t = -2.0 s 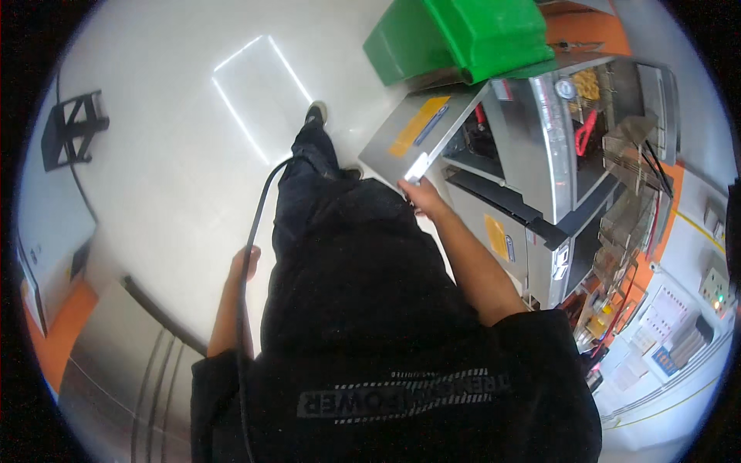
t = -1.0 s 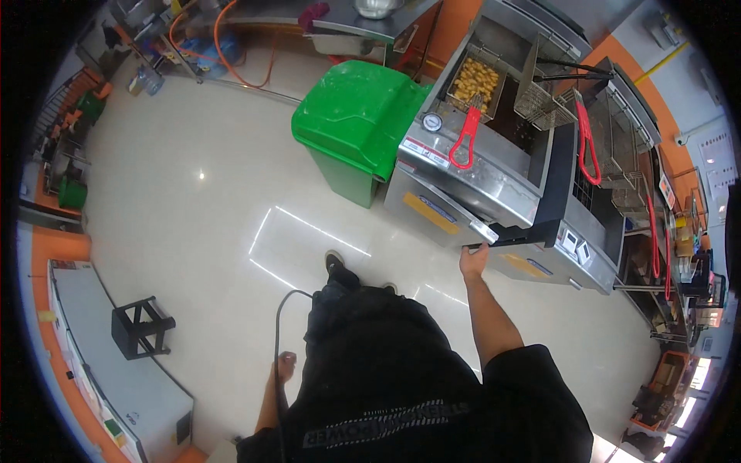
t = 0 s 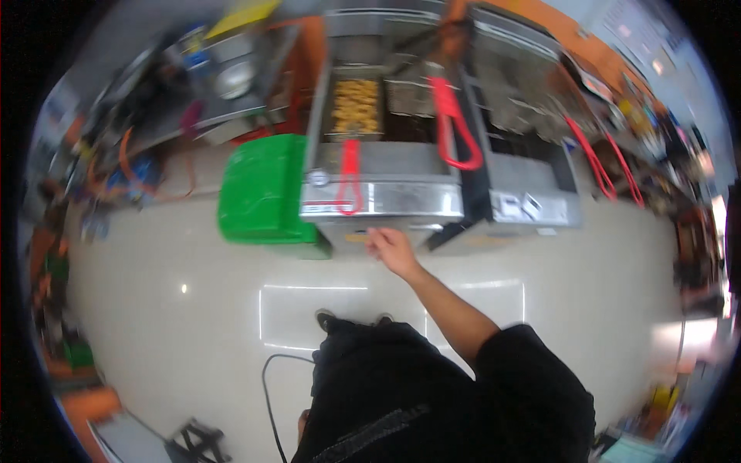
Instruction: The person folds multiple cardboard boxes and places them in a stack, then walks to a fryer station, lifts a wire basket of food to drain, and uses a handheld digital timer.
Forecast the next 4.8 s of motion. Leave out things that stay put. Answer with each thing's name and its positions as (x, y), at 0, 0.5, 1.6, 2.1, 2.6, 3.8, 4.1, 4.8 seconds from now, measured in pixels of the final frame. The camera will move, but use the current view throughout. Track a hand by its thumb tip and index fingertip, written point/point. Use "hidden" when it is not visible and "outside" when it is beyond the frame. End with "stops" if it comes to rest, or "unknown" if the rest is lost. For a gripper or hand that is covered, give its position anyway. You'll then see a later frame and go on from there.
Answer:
left hand: (310, 408)/(312, 408) (297, 398)/(298, 399) stops
right hand: (369, 233)/(368, 243) (505, 213)/(523, 210) (527, 208)/(537, 205) (529, 212)/(535, 207) (524, 209)/(545, 202) (529, 213)/(532, 210) stops

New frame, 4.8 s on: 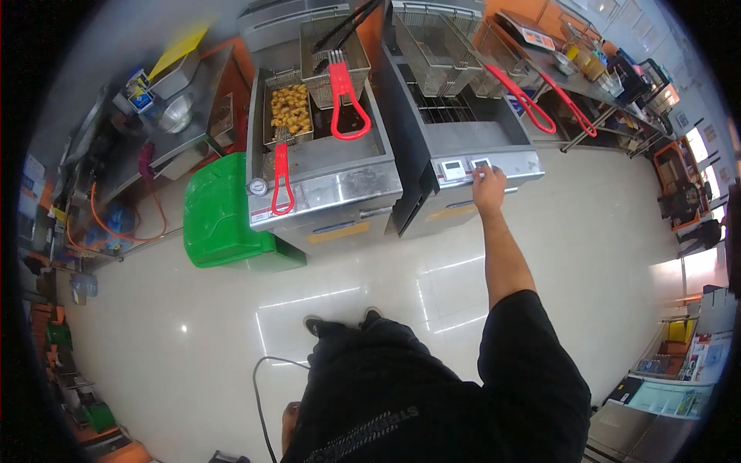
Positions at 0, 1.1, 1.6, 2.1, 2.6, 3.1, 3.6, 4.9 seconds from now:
white digital timer: (480, 167) (434, 188) (432, 188) (428, 188) (427, 182) (489, 168) (484, 171) (483, 167)
red-handled fry basket with food: (289, 110) (289, 110) (289, 110) (289, 110) (289, 110) (289, 110) (289, 110) (274, 116)
left hand: (300, 403)/(300, 403) (295, 396)/(295, 396) (296, 400)/(295, 401) (295, 399)/(295, 400) (297, 399)/(297, 400) (303, 399)/(302, 400) (307, 406)/(307, 406) (307, 415)/(310, 416)
right hand: (476, 173)/(480, 167) (425, 205)/(447, 163) (424, 204)/(444, 164) (419, 205)/(441, 162) (419, 201)/(440, 159) (478, 171)/(498, 157) (474, 176)/(493, 160) (299, 183)/(299, 179)

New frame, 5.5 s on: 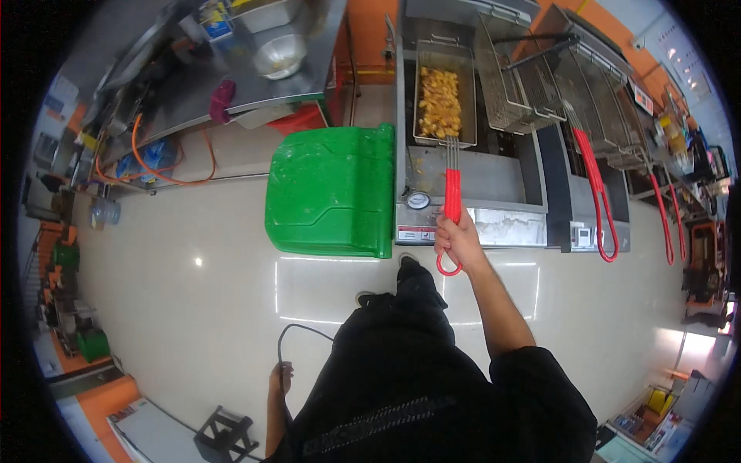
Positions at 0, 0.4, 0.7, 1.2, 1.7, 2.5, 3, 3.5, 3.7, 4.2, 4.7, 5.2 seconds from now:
red-handled fry basket with food: (442, 100) (451, 93) (455, 91) (459, 85) (448, 81) hidden hidden hidden hidden hidden hidden hidden
left hand: (289, 363)/(290, 364) (308, 387)/(308, 387) (318, 378)/(317, 378) (326, 375)/(325, 373) (344, 376)/(343, 375) (352, 378)/(353, 376) (343, 440)/(347, 436) (335, 458)/(342, 454) (324, 457)/(332, 452) outside outside outside
right hand: (439, 218)/(444, 209) (436, 241)/(439, 228) (436, 246)/(439, 231) (444, 234)/(444, 221) (452, 212)/(452, 201) (357, 270)/(352, 260) (322, 320)/(326, 315) (221, 357)/(223, 353) (216, 399)/(217, 395) (215, 430)/(217, 427) outside/(198, 462) outside

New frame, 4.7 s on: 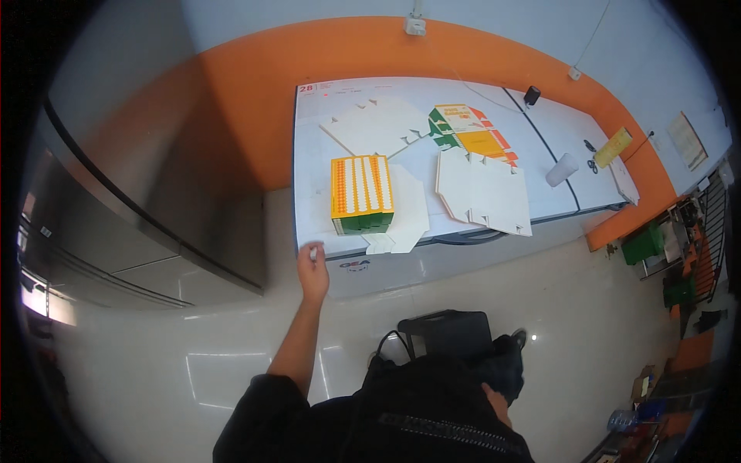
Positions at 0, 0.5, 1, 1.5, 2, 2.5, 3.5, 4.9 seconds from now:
stack of folded yellow-green boxes: (361, 194) (361, 194) (361, 194) (361, 194) (365, 194) (365, 195) (364, 193) (382, 196)
left hand: (324, 248)/(324, 244) (323, 238)/(313, 226) (314, 242)/(300, 233) (323, 226)/(320, 216) (359, 179)/(354, 164) (354, 174)/(348, 161) (352, 175)/(342, 160) (376, 169)/(372, 156)
right hand: (482, 393)/(479, 385) (510, 293)/(507, 288) (491, 272)/(482, 269) (419, 240)/(412, 225) (382, 230)/(387, 229) (381, 232)/(392, 234) (378, 231)/(382, 229) (510, 238)/(511, 226)

